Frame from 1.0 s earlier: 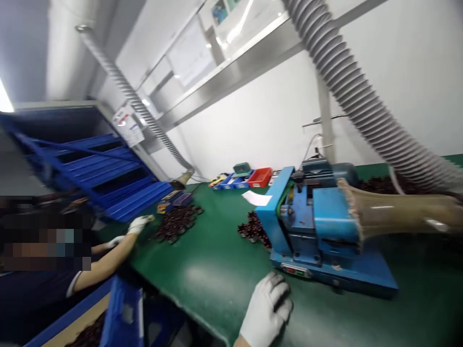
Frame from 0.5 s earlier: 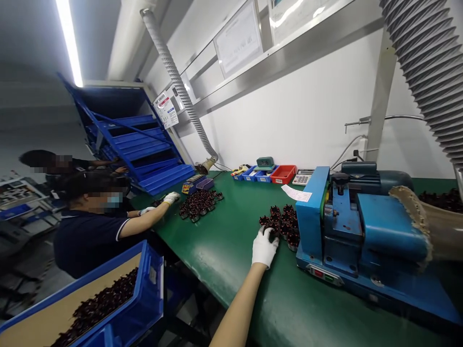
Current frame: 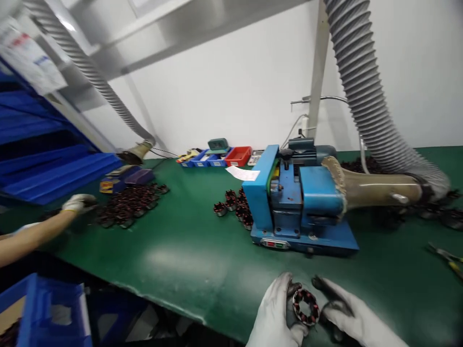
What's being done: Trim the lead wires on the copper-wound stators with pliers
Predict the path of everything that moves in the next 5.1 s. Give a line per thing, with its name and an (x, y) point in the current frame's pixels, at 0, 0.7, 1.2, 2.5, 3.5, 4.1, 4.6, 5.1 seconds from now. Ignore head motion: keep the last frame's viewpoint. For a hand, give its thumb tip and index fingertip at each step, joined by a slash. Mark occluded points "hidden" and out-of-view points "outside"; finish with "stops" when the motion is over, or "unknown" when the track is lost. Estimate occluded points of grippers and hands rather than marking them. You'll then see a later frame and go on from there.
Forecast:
copper-wound stator: (305, 307) (317, 314) (319, 312) (330, 321) (337, 316) (339, 318) (341, 317) (323, 317)
left hand: (294, 333)/(287, 277) (321, 332)/(314, 287) (326, 330)/(314, 294) outside/(328, 276) (328, 320)/(341, 324) (331, 317)/(343, 323) (331, 316)/(344, 321) (327, 333)/(329, 293)

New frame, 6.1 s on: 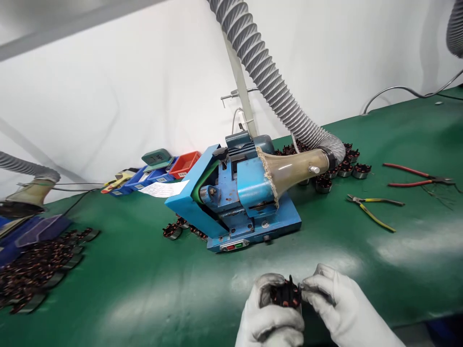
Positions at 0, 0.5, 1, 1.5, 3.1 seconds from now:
copper-wound stator: (285, 297) (282, 296) (291, 292) (287, 302) (297, 297)
right hand: (306, 289)/(298, 295) (303, 295)/(304, 306) (304, 282)/(302, 292) (321, 295)/(308, 299) unknown

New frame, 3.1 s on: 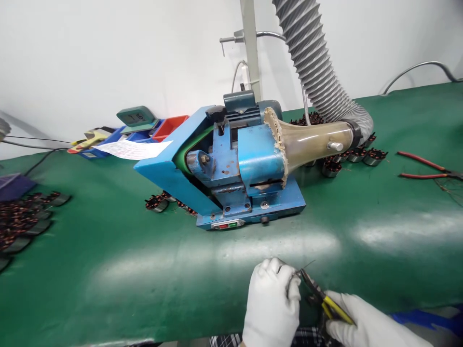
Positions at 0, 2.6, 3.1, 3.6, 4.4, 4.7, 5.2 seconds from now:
copper-wound stator: (294, 281) hidden hidden hidden (323, 166) stops
copper-wound stator: hidden hidden hidden (238, 282) (268, 282) (269, 281) (272, 279)

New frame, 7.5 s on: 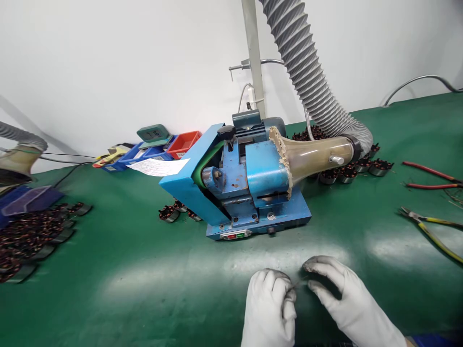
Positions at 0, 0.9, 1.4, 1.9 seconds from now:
copper-wound stator: (291, 291) (277, 298) (291, 324) (287, 306)
left hand: (281, 300)/(291, 297) (285, 320)/(275, 276) unknown
right hand: (315, 279)/(307, 271) (305, 287)/(290, 292) (303, 297)/(301, 308) (304, 292)/(299, 298)

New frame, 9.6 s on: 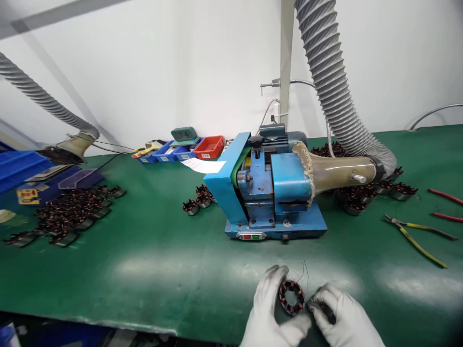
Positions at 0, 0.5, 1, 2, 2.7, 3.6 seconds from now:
copper-wound stator: (291, 298) (292, 298) (291, 301) (298, 302) (303, 297) (307, 299)
left hand: (290, 319)/(281, 271) (292, 322)/(284, 267) (290, 313)/(291, 279) (314, 331)/(292, 261) (294, 310)/(304, 299) (298, 303)/(309, 302)
right hand: (317, 303)/(314, 312) (318, 288)/(305, 280) (342, 291)/(327, 284) (320, 329)/(290, 273) (305, 296)/(312, 309) (337, 291)/(329, 287)

